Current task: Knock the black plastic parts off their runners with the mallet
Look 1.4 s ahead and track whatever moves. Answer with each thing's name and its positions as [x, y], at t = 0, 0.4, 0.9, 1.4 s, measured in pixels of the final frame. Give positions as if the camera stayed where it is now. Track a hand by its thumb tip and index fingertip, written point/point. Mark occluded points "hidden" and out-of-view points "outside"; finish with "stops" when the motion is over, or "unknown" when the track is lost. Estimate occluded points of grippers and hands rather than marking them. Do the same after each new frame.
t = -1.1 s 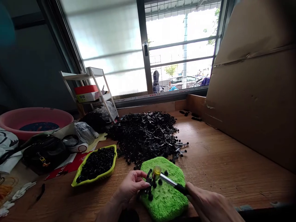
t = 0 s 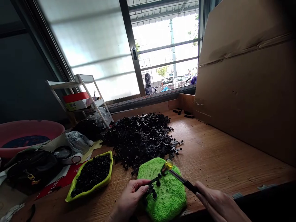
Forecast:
small mallet with yellow tip: [179, 178] [174, 179] [188, 170] [186, 168]
black plastic runner with round parts: [153, 186] [153, 190] [144, 174] [155, 165]
left hand: [148, 185]/[149, 182] [149, 185]/[150, 182] [143, 176]/[143, 169] [155, 161]/[151, 162]
right hand: [201, 191]/[199, 196] [193, 187]/[190, 194] [205, 189]/[194, 180] [199, 178]/[190, 177]

